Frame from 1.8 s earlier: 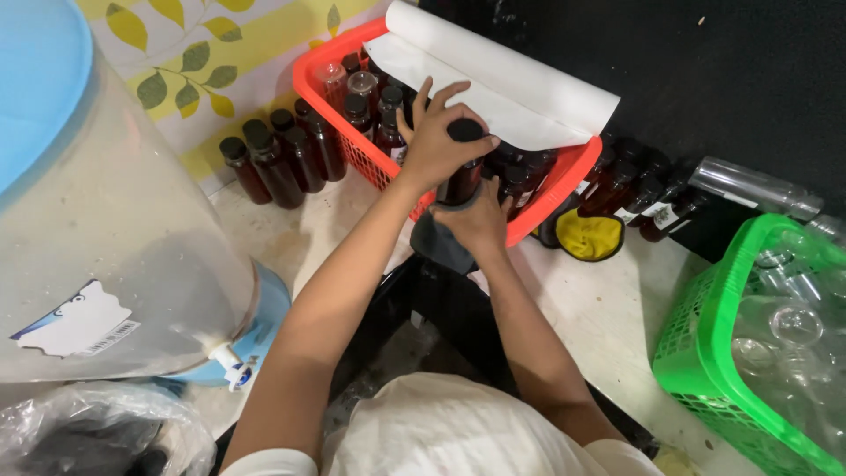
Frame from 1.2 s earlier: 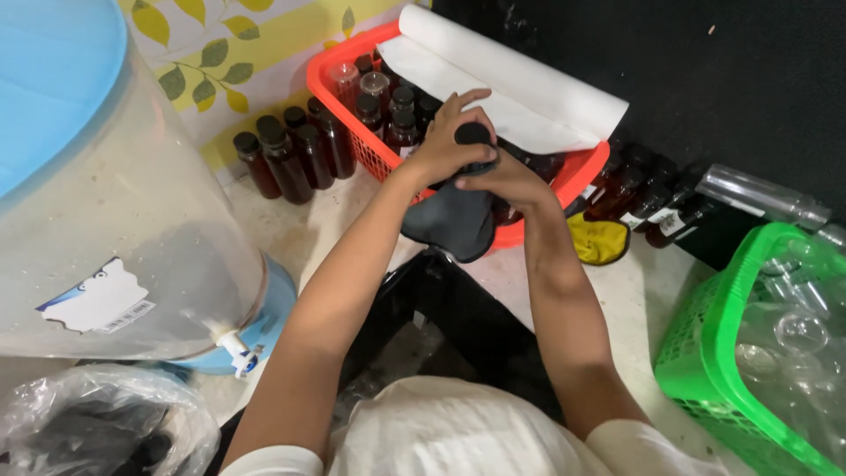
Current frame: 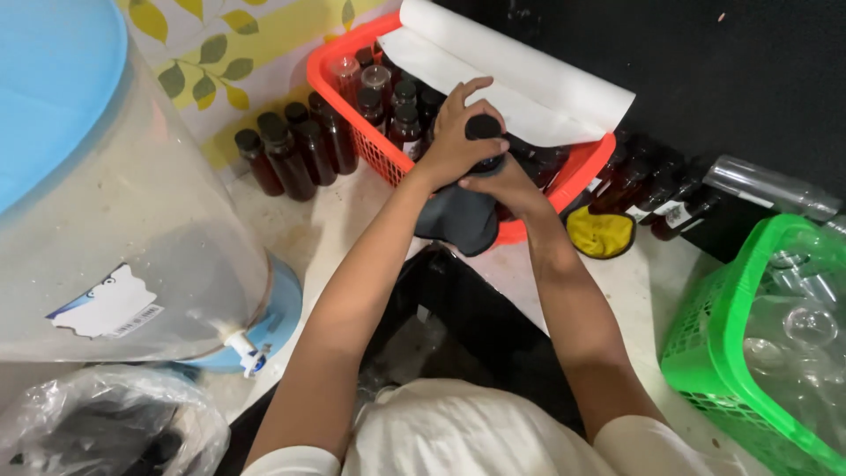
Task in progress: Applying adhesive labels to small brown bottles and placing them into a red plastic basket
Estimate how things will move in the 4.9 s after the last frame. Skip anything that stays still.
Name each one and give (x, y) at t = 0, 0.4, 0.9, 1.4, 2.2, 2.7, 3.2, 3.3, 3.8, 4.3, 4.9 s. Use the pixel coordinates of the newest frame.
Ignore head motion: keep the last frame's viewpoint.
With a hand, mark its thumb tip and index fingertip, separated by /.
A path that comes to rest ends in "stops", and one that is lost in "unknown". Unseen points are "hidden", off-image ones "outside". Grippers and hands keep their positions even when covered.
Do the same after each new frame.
brown tea bottle with black cap: (484, 148) (480, 161) (485, 147) (478, 161) (480, 149) (479, 153) (473, 168) (473, 170) (477, 144) (471, 163) (478, 148)
dark grey cloth: (459, 218) (468, 238) (461, 220) (452, 235) (451, 217) (454, 225) (464, 238) (467, 241) (449, 209) (467, 244) (446, 217)
left hand: (506, 141)/(502, 134) (511, 139)/(505, 132) (512, 148)/(502, 132) (509, 145)/(499, 126) (504, 152)/(496, 135) (508, 148)/(497, 134) (504, 149)/(496, 137) (505, 150)/(495, 135) (501, 145)/(495, 129) (502, 154)/(497, 130) (498, 160)/(500, 142)
right hand: (459, 179)/(463, 144) (451, 206)/(470, 156) (457, 185)/(472, 138) (441, 201)/(485, 167) (434, 165)/(487, 133) (447, 192)/(488, 142) (444, 214)/(465, 178) (443, 215)/(471, 179) (436, 169)/(481, 105) (441, 213)/(465, 181) (442, 170)/(492, 127)

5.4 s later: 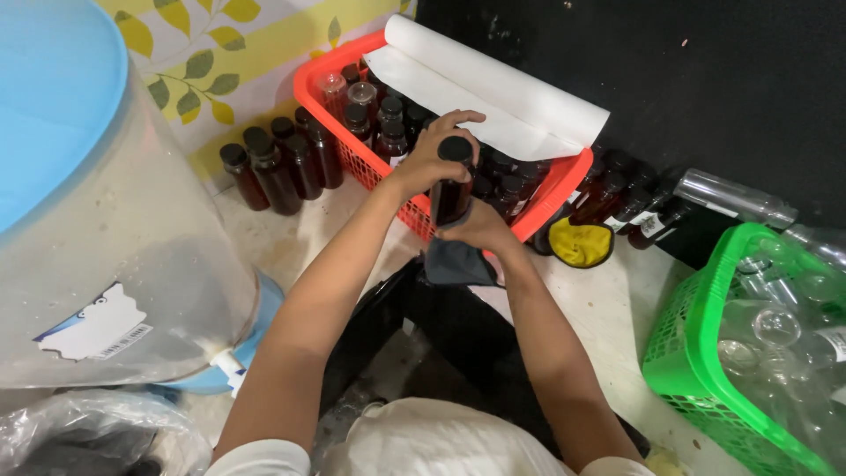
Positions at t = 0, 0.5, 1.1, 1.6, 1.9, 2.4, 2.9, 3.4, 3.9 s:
brown tea bottle with black cap: (452, 185) (456, 167) (449, 175) (454, 158) (453, 171) (455, 159) (441, 180) (443, 163) (378, 181)
dark grey cloth: (457, 259) (430, 236) (439, 250) (433, 227) (441, 245) (446, 237) (443, 258) (425, 233) (455, 255)
left hand: (475, 178)/(477, 162) (479, 174)/(480, 157) (477, 164)/(472, 150) (477, 161)/(470, 146) (478, 160)/(472, 149) (478, 160)/(471, 147) (465, 165)/(465, 157) (464, 161)/(463, 147) (394, 162)/(383, 145)
right hand: (429, 236)/(445, 208) (426, 193)/(461, 143) (428, 219)/(441, 183) (433, 185)/(449, 125) (428, 219)/(454, 172) (424, 197)/(468, 150) (409, 227)/(450, 181) (419, 194)/(457, 151) (432, 233)/(470, 232)

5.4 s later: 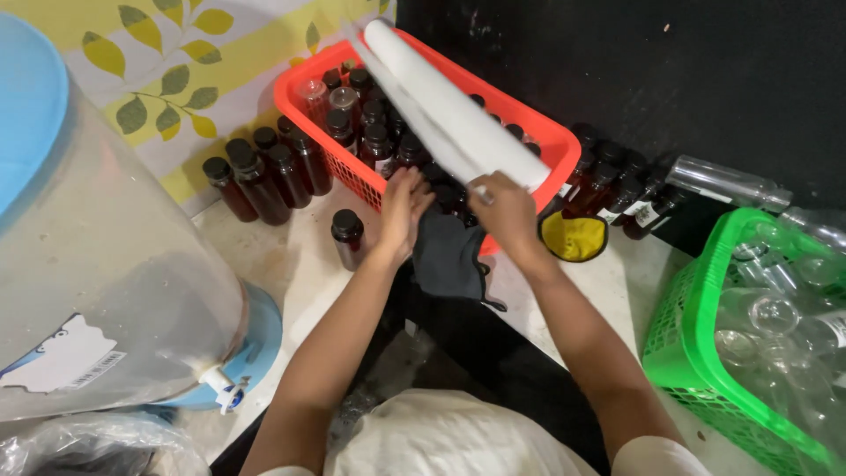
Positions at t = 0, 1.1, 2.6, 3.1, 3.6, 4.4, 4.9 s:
white roll of label sheet: (449, 108) (425, 135) (418, 121) (414, 120) (414, 121) (409, 113) (402, 123)
left hand: (414, 169)/(403, 168) (409, 195)/(380, 177) (457, 203)/(443, 193) (456, 206)/(446, 195) (454, 208)/(443, 195) (433, 187)/(429, 188) (418, 195)/(426, 182)
right hand: (473, 195)/(472, 187) (480, 194)/(465, 182) (458, 212)/(452, 159) (460, 202)/(444, 160) (455, 201)/(451, 150) (457, 196)/(461, 142) (448, 194)/(434, 144)

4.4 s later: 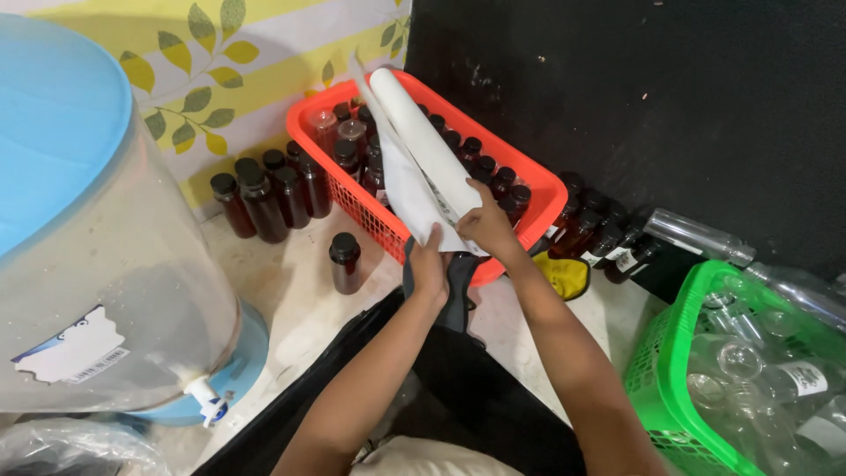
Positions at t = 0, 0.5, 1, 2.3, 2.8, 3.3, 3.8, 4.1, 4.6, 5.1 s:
brown tea bottle with black cap: (345, 263) (345, 263) (345, 263) (345, 263) (345, 263) (345, 263) (345, 263) (345, 263) (345, 262) (401, 276)
white roll of label sheet: (419, 152) (412, 160) (424, 166) (431, 175) (433, 171) (474, 135) stops
white Tea Qu label sticker: hidden hidden hidden hidden (475, 218) (563, 273) (533, 262) (464, 256) (484, 270) (433, 299)
left hand: (436, 222)/(430, 222) (420, 227)/(427, 216) (408, 237)/(426, 217) (405, 242)/(428, 218) (416, 240)/(427, 221) (455, 168)/(473, 170) (480, 229)/(486, 221) (353, 263)/(325, 241) (361, 259)/(341, 255) (390, 262)/(414, 247)
right hand: (458, 232)/(465, 182) (449, 229)/(440, 182) (435, 239)/(427, 180) (448, 237)/(445, 193) (461, 226)/(465, 219) (562, 274)/(564, 269) (540, 267)/(547, 266) (468, 263)/(480, 249) (485, 278)/(490, 284) (435, 289)/(459, 224)

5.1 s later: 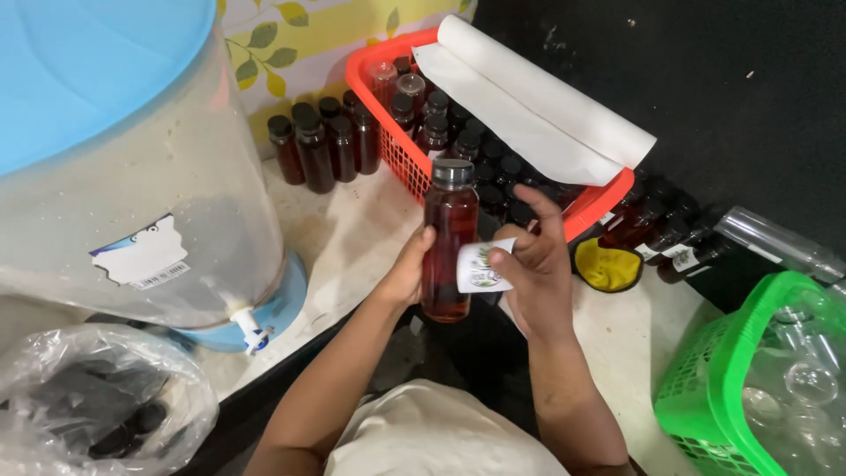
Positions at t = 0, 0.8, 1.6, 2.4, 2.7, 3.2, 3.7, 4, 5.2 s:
brown tea bottle with black cap: (448, 241) (436, 245) (438, 246) (441, 258) (437, 257) (436, 255) (465, 236) (471, 240) (484, 232)
white Tea Qu label sticker: (484, 266) (445, 258) (449, 257) (448, 268) (444, 260) (436, 254) (468, 232) (475, 244) (478, 244)
left hand: (439, 224)/(464, 213) (411, 215)/(459, 230) (419, 221)/(456, 227) (417, 241)/(463, 248) (412, 231)/(461, 254) (411, 208)/(458, 216) (433, 204)/(450, 190) (475, 221)/(477, 213) (507, 278)/(476, 214)
right hand: (489, 256)/(522, 191) (447, 243)/(503, 174) (447, 244)/(500, 179) (443, 251)/(488, 188) (461, 255)/(493, 205) (453, 268)/(464, 218) (431, 293)/(493, 208) (434, 283)/(520, 213) (451, 334)/(531, 207)

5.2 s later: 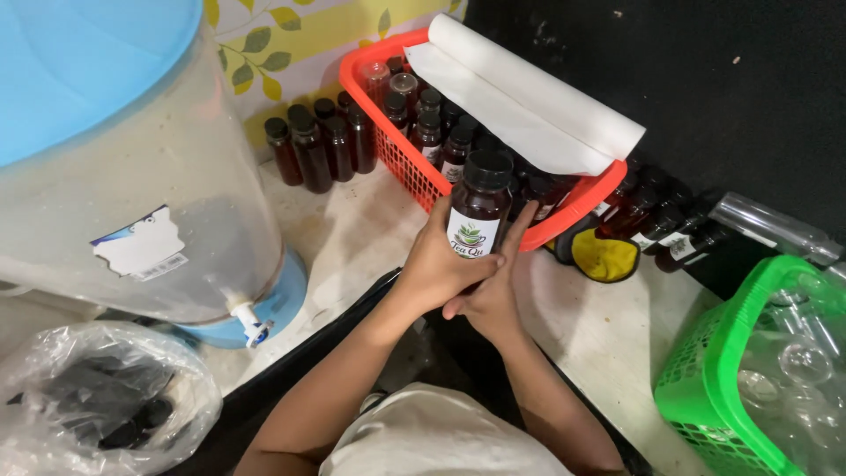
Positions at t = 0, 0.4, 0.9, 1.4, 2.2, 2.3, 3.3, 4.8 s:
brown tea bottle with black cap: (476, 222) (462, 237) (454, 232) (414, 256) (396, 199) (416, 189) (480, 159) (477, 155)
dark grey cloth: (497, 241) (497, 241) (497, 241) (497, 241) (472, 249) (474, 249) (593, 159) (473, 201)
white Tea Qu label sticker: (471, 234) (465, 235) (456, 226) (414, 245) (403, 201) (424, 192) (484, 167) (478, 167)
left hand: (500, 267)/(468, 205) (465, 214)/(458, 198) (483, 227)/(454, 194) (408, 193)/(417, 196) (411, 156)/(399, 140) (433, 142)/(421, 130) (507, 138)/(504, 106) (496, 129)/(495, 111)
right hand: (446, 322)/(522, 196) (473, 310)/(505, 200) (476, 305)/(507, 201) (425, 263)/(441, 218) (468, 208)/(477, 210) (465, 200)/(475, 192) (633, 120)/(641, 101) (503, 199)/(505, 177)

